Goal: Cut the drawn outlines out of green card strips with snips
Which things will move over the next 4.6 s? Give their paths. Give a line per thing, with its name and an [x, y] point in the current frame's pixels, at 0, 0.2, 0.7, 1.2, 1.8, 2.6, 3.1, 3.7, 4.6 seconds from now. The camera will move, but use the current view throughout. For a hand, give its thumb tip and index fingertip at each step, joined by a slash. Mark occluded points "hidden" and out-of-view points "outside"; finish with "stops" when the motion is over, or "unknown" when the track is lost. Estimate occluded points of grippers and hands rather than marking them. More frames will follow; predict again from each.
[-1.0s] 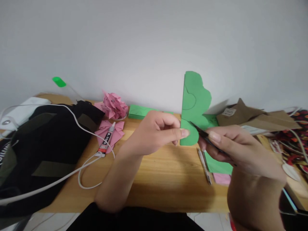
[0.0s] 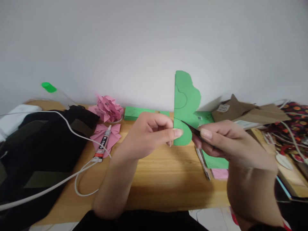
green card strip with curved outline: [186, 108] [189, 107] [203, 118] [198, 115] [199, 116] [205, 141] [181, 167] [173, 167] [191, 176]
blue-handled thread snips: [199, 135] [199, 134] [205, 137] [203, 134] [203, 134] [201, 153] [181, 179] [177, 173] [237, 194]
rounded green card offcut: hidden hidden hidden hidden hidden hidden hidden [166, 175] [218, 182]
left hand: [185, 132]/[169, 146] [185, 133]/[169, 145] [196, 142]/[180, 151] [196, 139]/[179, 150] [196, 141]/[179, 152] [194, 159]/[181, 168] [172, 177]/[162, 182] [170, 177]/[157, 183] [206, 180]/[202, 180]
right hand: [201, 130]/[204, 153] [201, 131]/[205, 152] [205, 134]/[225, 153] [205, 132]/[224, 153] [204, 132]/[223, 154] [204, 153]/[218, 171] [177, 171]/[178, 184] [176, 168]/[174, 180] [220, 188]/[222, 191]

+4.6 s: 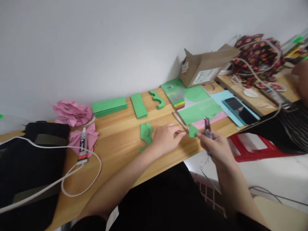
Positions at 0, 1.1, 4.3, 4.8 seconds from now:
green card strip with curved outline: [146, 134] [146, 134] [137, 144] [137, 145]
blue-handled thread snips: [208, 132] [216, 98] [172, 133] [172, 133]
plastic packet of coloured card: [193, 104] [203, 86] [190, 104] [190, 104]
left hand: [184, 134]/[183, 136] [197, 83]/[191, 82] [133, 131]/[136, 134] [132, 132]/[136, 135]
right hand: [194, 134]/[199, 136] [209, 95]/[208, 96] unknown

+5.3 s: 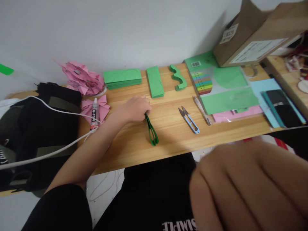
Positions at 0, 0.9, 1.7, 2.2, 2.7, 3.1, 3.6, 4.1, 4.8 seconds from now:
green card strip with curved outline: [151, 128] [160, 128] [160, 124] [160, 122] [160, 120] [160, 118] [159, 122] [160, 122] [164, 118]
left hand: [142, 113]/[146, 117] [147, 131]/[150, 131] [148, 131]/[152, 132] [151, 131]/[153, 137] unknown

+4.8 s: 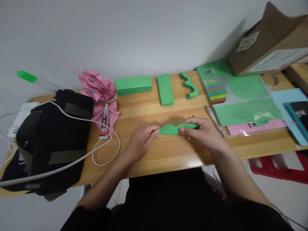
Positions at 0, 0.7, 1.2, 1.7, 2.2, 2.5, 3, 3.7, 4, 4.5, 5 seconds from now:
green card strip with curved outline: [175, 129] [175, 120] [183, 126] [192, 138] [182, 124] [178, 122] [178, 122] [179, 118] [180, 116] [182, 114] [184, 117]
left hand: [157, 131]/[160, 135] [155, 126]/[157, 132] [160, 131]/[162, 136] [162, 140]/[166, 145] [159, 131]/[163, 136] [159, 130]/[162, 132] [157, 128]/[160, 137] [162, 124]/[162, 134] [166, 127]/[164, 135] [167, 125]/[165, 134] [169, 126]/[167, 134]
right hand: [179, 129]/[181, 131] [200, 118]/[193, 121] [186, 131]/[185, 132] [203, 136]/[185, 130] [187, 126]/[178, 137] [174, 125]/[175, 143] [177, 126]/[177, 144] [176, 122]/[178, 140] [177, 122]/[180, 138] [177, 119]/[181, 135] [174, 121]/[181, 134]

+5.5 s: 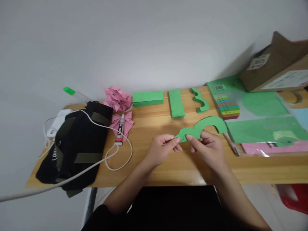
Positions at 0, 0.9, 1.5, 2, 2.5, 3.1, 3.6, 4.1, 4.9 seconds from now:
green card strip with curved outline: [197, 130] [166, 124] [170, 114] [211, 85] [217, 78] [236, 65] [222, 40] [161, 24] [177, 35]
blue-handled thread snips: hidden [211, 142] [197, 146] [242, 107] [252, 97] [268, 95] [247, 81] [179, 103] [178, 101]
left hand: [182, 139]/[180, 150] [156, 135]/[156, 147] [159, 136]/[162, 150] [180, 107]/[184, 132] [184, 102]/[188, 124] [201, 90]/[203, 108] [186, 70]/[192, 90] [141, 56]/[147, 82] [158, 59]/[163, 88]
right hand: [185, 135]/[193, 148] [209, 145]/[213, 144] [186, 149]/[182, 145] [207, 100]/[214, 105] [211, 91]/[219, 98] [218, 86]/[236, 92] [210, 71]/[209, 82] [165, 102]/[170, 117] [173, 82]/[166, 102]

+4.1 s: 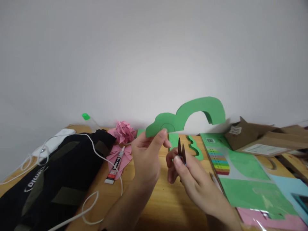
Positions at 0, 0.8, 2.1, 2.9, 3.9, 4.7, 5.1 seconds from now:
green card strip with curved outline: [180, 119] [187, 123] [197, 128] [197, 130] stops
blue-handled thread snips: [182, 156] [180, 154] [193, 153] [192, 152] [192, 152] [193, 153] [195, 154]
left hand: [165, 128]/[166, 144] [174, 130]/[174, 147] [185, 138]/[182, 159] stops
right hand: [173, 157]/[175, 169] [181, 145]/[173, 156] [196, 144]/[183, 161] [195, 144]/[185, 163] [195, 144]/[186, 164] [196, 145]/[186, 164] [198, 146]/[192, 166]

